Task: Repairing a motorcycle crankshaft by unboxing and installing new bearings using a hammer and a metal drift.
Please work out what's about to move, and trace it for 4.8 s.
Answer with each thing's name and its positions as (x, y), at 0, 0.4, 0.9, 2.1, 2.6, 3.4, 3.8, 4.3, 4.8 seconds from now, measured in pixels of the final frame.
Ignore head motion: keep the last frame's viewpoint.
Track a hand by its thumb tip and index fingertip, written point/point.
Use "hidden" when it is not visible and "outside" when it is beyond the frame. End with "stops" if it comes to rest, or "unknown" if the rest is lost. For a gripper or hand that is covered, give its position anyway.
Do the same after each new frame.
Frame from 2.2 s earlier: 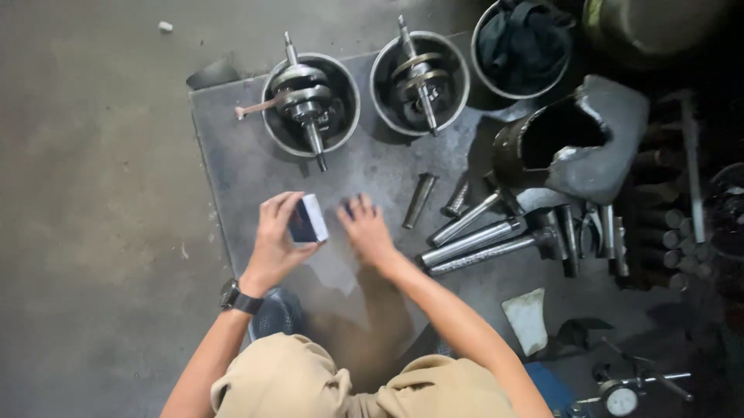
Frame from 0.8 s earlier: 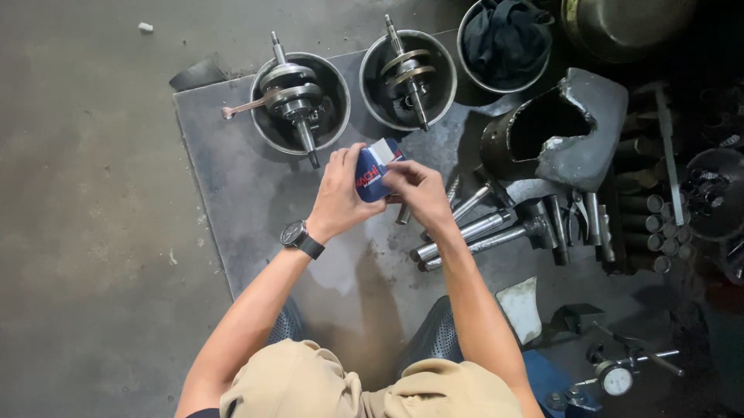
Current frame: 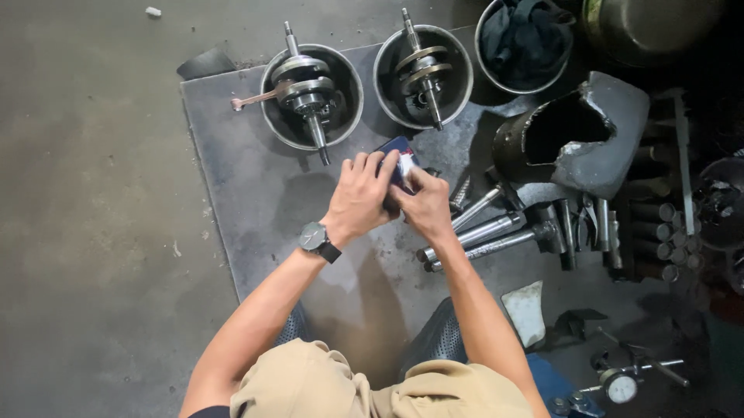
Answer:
blue bearing box with white flaps: (393, 174) (391, 192) (362, 184) hidden hidden (380, 187) (383, 198) (390, 193) (409, 177)
clear plastic bearing wrapper: (406, 166) (419, 204) (417, 183) (385, 185) (398, 169) (415, 187) (436, 178) (402, 190) hidden
steel ball bearing: hidden hidden (421, 184) (390, 195) (404, 190) (426, 213) (439, 215) stops
left hand: (393, 209)/(392, 150) (395, 214)/(404, 178) (403, 213)/(382, 164) (387, 168)/(392, 178) (402, 176)/(396, 158) (389, 202)/(380, 178) (376, 225)/(391, 179) (393, 224)/(391, 183) (408, 217)/(422, 168)
right hand: (390, 189)/(406, 187) (434, 174)/(396, 173) (455, 166)/(424, 164) (394, 201)/(397, 198) (409, 189)/(408, 181) (427, 189)/(420, 182) (440, 191)/(438, 185) (406, 205)/(408, 195) (405, 221)/(417, 203)

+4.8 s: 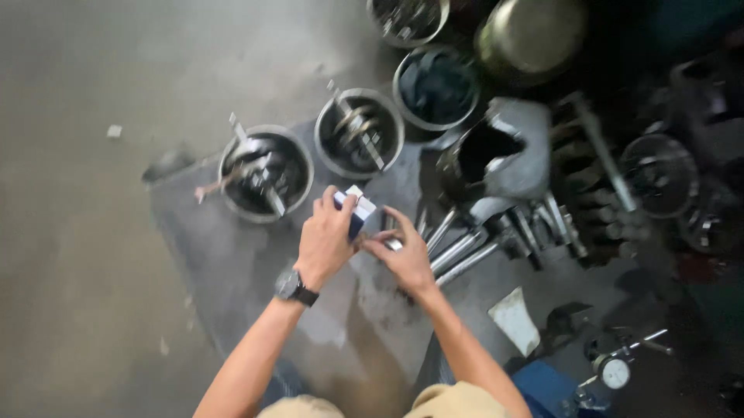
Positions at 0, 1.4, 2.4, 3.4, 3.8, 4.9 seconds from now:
steel ball bearing: (393, 240) (277, 212) (284, 210) (245, 261) (223, 257) (312, 236)
crankshaft with silver connecting rod: (356, 125) (356, 125) (344, 122) (355, 202) (318, 238) (313, 244)
left hand: (364, 245)/(363, 198) (253, 212)/(279, 199) (261, 212)/(290, 205) (214, 281)/(245, 246) (180, 284)/(217, 228) (332, 281)/(274, 242)
right hand: (359, 249)/(370, 230) (395, 122)/(395, 130) (372, 127)/(354, 96) (386, 193)/(389, 189) (346, 228)/(353, 226) (347, 235)/(352, 237)

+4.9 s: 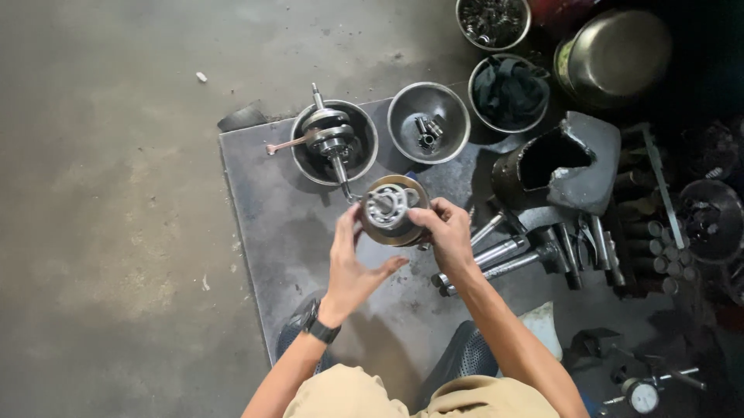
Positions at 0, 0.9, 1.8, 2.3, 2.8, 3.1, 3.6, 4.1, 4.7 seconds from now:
steel ball bearing: (386, 206) (377, 203) (395, 215) (401, 221) (388, 219) (395, 214) (398, 211) (382, 212) (392, 215)
crankshaft with silver connecting rod: (394, 210) (395, 211) (402, 220) (403, 224) (391, 222) (394, 217) (398, 214) (382, 211) (390, 216)
tubular steel drift: (600, 242) (600, 242) (606, 210) (645, 222) (578, 151) (588, 160) (442, 197) (403, 201) (418, 203)
steel hammer with metal handle: (487, 229) (487, 229) (487, 229) (487, 229) (487, 229) (487, 229) (485, 227) (483, 225) outside
left hand: (401, 251)/(356, 202) (412, 241)/(360, 170) (414, 245)/(393, 189) (417, 252)/(397, 194) (405, 252)/(382, 195) (406, 245)/(387, 188) (411, 240)/(395, 183) (398, 237)/(375, 188) (404, 239)/(386, 192)
right hand: (416, 213)/(418, 216) (468, 214)/(453, 216) (609, 215)/(611, 210) (631, 206)/(644, 216) (574, 144)/(582, 150) (586, 149)/(589, 149) (430, 213)/(438, 165) (487, 210)/(508, 215) (617, 232)/(620, 227)

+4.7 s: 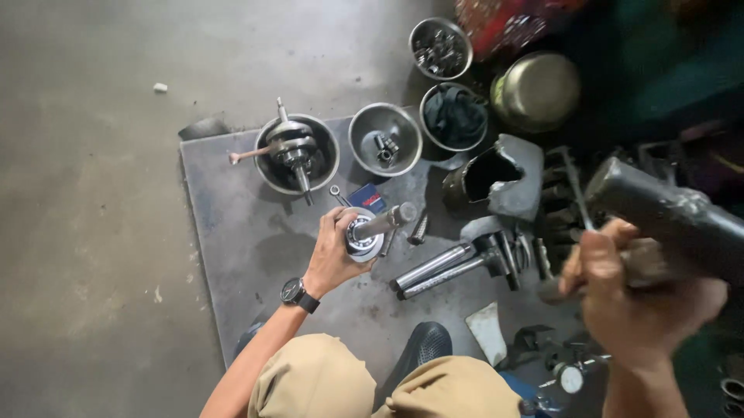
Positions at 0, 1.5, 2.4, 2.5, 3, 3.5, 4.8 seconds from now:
steel ball bearing: (362, 233) (367, 246) (373, 240) (371, 243) (284, 248) (330, 235) (391, 220)
crankshaft with silver connecting rod: (359, 235) (364, 244) (371, 239) (369, 242) (286, 246) (330, 235) (388, 198)
tubular steel drift: (387, 222) (396, 246) (398, 239) (395, 240) (294, 246) (350, 221) hidden
steel hammer with metal handle: (651, 244) (564, 260) (552, 270) (513, 266) (360, 286) (340, 265) (340, 265)
left hand: (372, 256)/(356, 212) (376, 268)/(365, 224) (381, 268)/(368, 218) (380, 271)/(366, 219) (309, 271)/(274, 221) (344, 263)/(319, 206) (378, 232)/(353, 199)
right hand: (553, 242)/(554, 237) (523, 286)/(530, 279) (510, 285)/(518, 257) (504, 272)/(518, 253) (372, 311)/(366, 275) (361, 243)/(372, 201) (418, 168)/(399, 168)

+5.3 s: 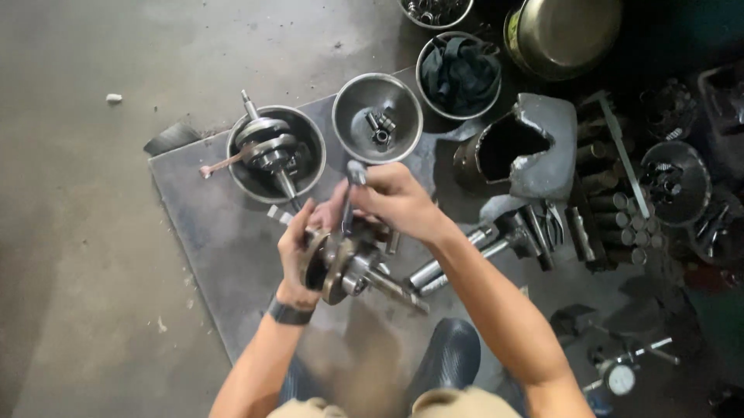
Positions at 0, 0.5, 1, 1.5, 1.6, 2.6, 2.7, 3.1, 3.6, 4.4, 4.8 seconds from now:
steel ball bearing: (357, 275) (325, 270) (308, 250) (311, 274) (311, 279) (328, 275) (331, 273) (330, 281) (366, 349) (394, 251) (366, 239)
crankshaft with silver connecting rod: (331, 265) (301, 265) (285, 255) (275, 284) (277, 287) (297, 284) (301, 283) (300, 288) (341, 336) (390, 240) (362, 229)
small steel timing sprocket: (381, 137) (381, 128) (398, 134) (412, 232) (400, 240) (353, 267) (356, 266) (355, 279) (380, 366) (402, 260) (370, 246)
left hand: (309, 203)/(350, 212) (268, 232)/(311, 223) (248, 237)/(280, 215) (210, 274)/(249, 224) (214, 279)/(251, 230) (242, 270)/(274, 230) (245, 269)/(276, 230) (245, 274)/(280, 234) (308, 255)/(353, 250) (381, 176)/(403, 174) (357, 183)/(378, 184)
right hand: (354, 205)/(347, 216) (383, 142)/(385, 135) (402, 144)/(406, 124) (428, 255)/(409, 212) (416, 264)/(398, 221) (348, 287)/(343, 254) (349, 286)/(346, 250) (369, 275)/(365, 241) (367, 327)/(345, 312) (397, 153)/(384, 138) (389, 289)/(404, 257)

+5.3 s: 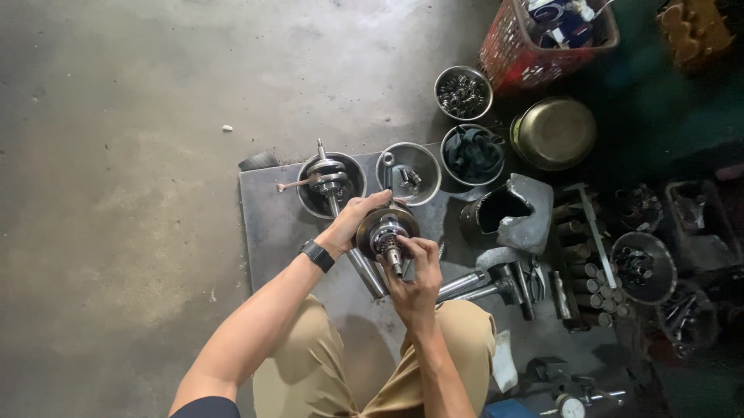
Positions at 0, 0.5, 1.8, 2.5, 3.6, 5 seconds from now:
right hand: (381, 257)/(401, 237) (378, 255)/(399, 241) (377, 251)/(398, 240) (379, 255)/(401, 239) (383, 256)/(402, 243) (419, 285)/(447, 223)

